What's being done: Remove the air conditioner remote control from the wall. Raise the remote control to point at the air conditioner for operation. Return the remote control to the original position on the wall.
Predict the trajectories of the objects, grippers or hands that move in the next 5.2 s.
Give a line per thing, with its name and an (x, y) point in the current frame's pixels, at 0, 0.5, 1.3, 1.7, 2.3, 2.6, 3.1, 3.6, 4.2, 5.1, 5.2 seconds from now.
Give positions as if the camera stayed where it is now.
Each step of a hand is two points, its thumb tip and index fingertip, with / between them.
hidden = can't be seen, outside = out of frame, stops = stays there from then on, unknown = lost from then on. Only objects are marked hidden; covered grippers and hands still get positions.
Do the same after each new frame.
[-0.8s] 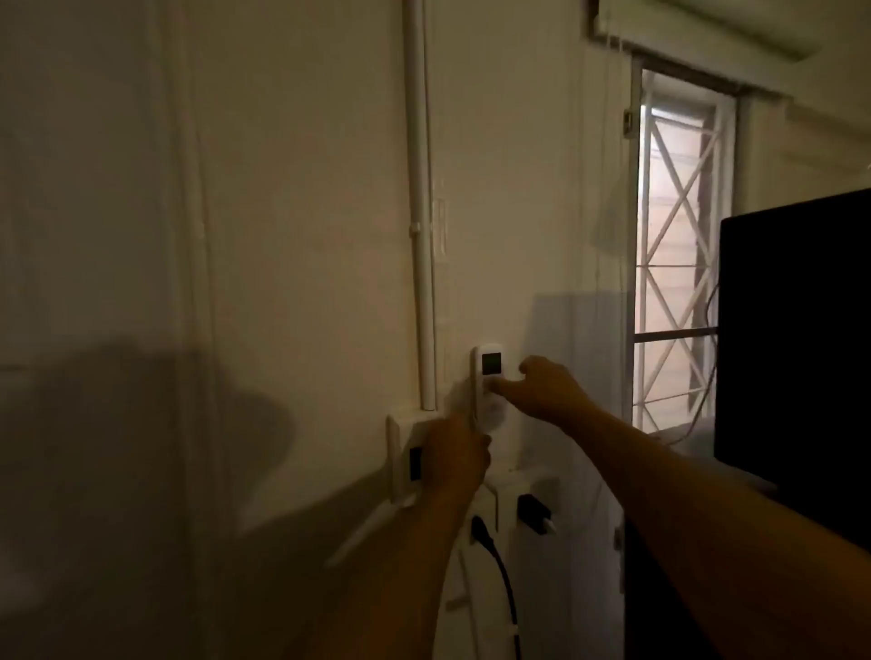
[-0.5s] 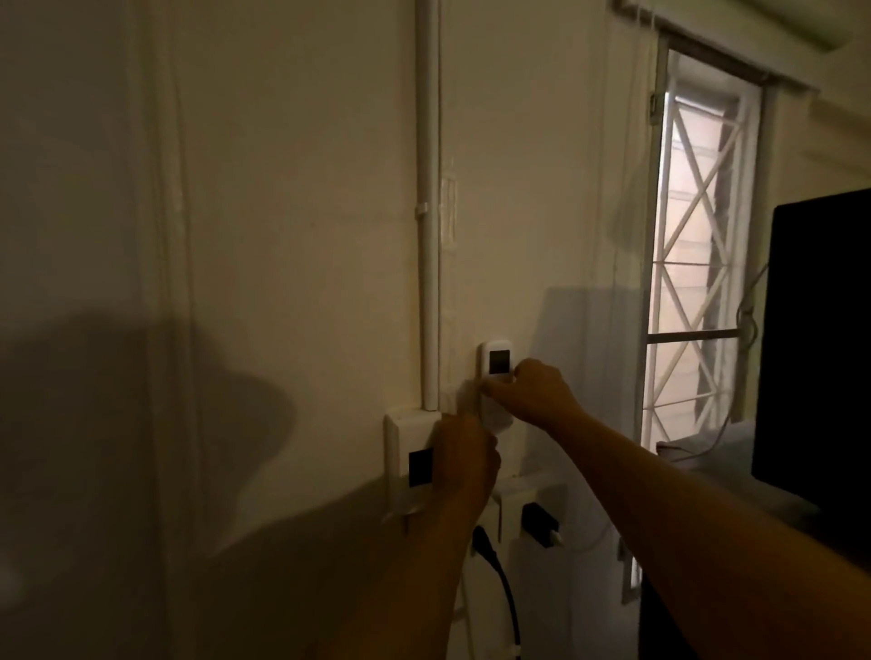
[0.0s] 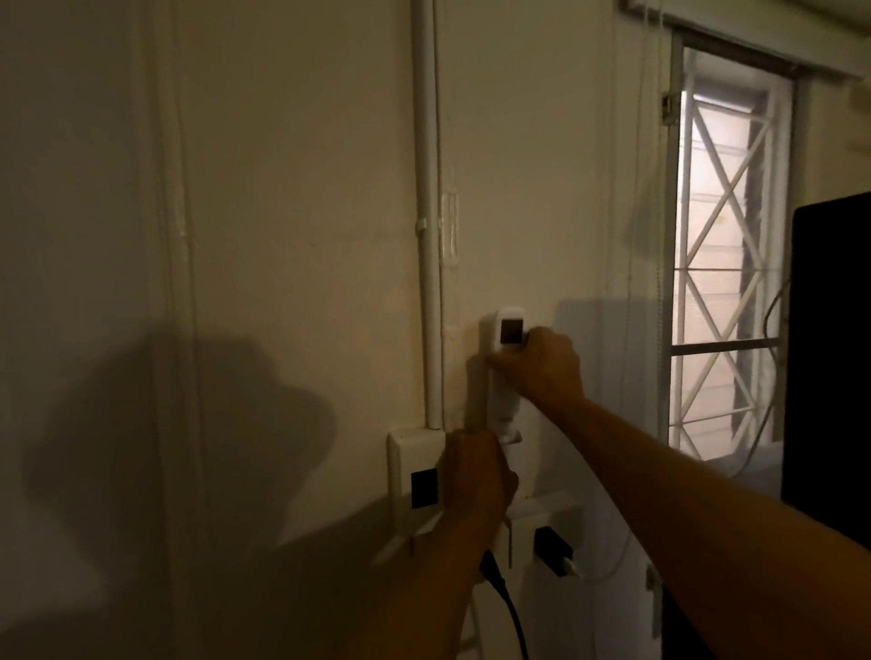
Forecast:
white air conditioner remote control: (506, 365) (537, 321) (587, 204) (713, 43) outside outside outside outside (625, 125) (511, 372) (509, 379)
left hand: (489, 462)/(497, 475) (544, 344)/(539, 354) (597, 224)/(580, 226) (718, 73)/(683, 77) outside outside outside/(802, 7) (814, 21)/(774, 41) (617, 164)/(593, 175) (502, 397)/(494, 398) (503, 407)/(495, 402)
right hand: (485, 354)/(510, 351) (507, 293)/(540, 298) (612, 233)/(602, 214) (741, 82)/(723, 73) outside outside outside outside (593, 115)/(632, 109) (492, 371)/(515, 363) (490, 379)/(512, 373)

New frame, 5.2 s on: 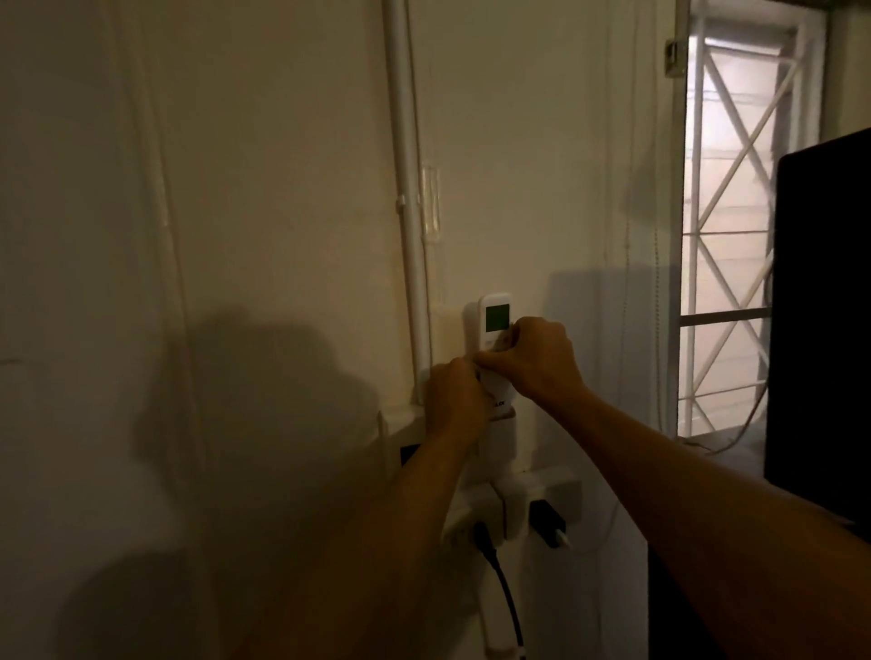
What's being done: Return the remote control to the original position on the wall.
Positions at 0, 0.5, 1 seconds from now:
white air conditioner remote control: (495, 354) (496, 374) (497, 387)
left hand: (491, 382)/(484, 378) (490, 410)/(486, 413) (485, 412)/(480, 415)
right hand: (476, 354)/(500, 347) (473, 379)/(502, 374) (478, 395)/(505, 394)

